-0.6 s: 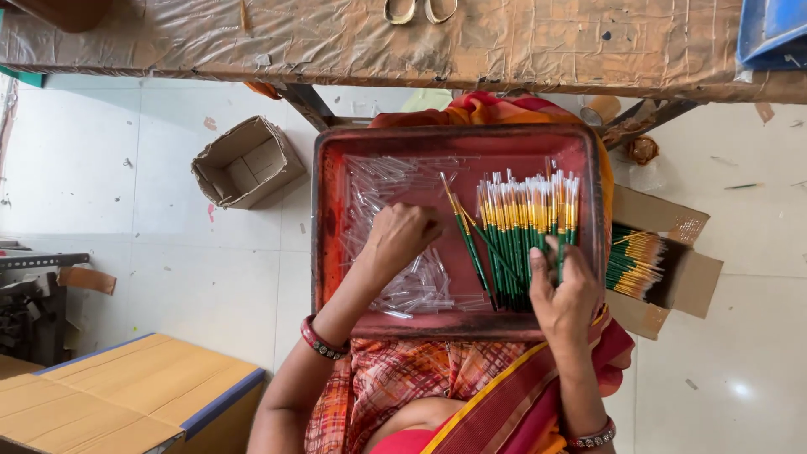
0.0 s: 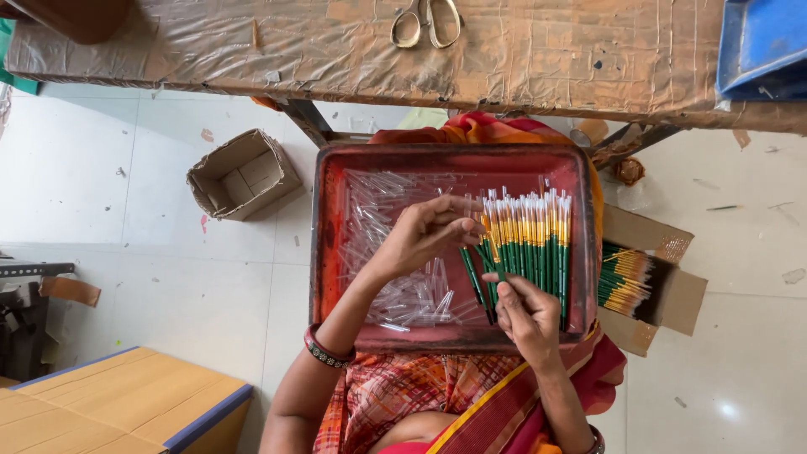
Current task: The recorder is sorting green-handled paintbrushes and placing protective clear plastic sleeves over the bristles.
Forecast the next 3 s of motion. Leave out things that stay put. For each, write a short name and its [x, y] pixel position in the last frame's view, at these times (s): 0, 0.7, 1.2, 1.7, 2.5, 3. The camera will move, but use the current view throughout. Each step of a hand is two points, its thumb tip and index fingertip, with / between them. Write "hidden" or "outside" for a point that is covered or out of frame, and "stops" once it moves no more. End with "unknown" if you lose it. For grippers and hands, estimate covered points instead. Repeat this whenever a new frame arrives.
bunch of green-handled paintbrushes: [513, 248] [513, 248] [511, 247] [501, 241] [532, 225] [512, 248]
left hand: [465, 223]/[473, 211] [487, 229]/[479, 230] [481, 258]/[467, 252] [481, 270]/[475, 258] [558, 275]/[535, 180] [528, 261]/[515, 217]
right hand: [504, 289]/[489, 277] [507, 278]/[507, 264] [478, 282]/[540, 245] [497, 287]/[530, 247] [500, 254]/[502, 235] [476, 257]/[486, 240]

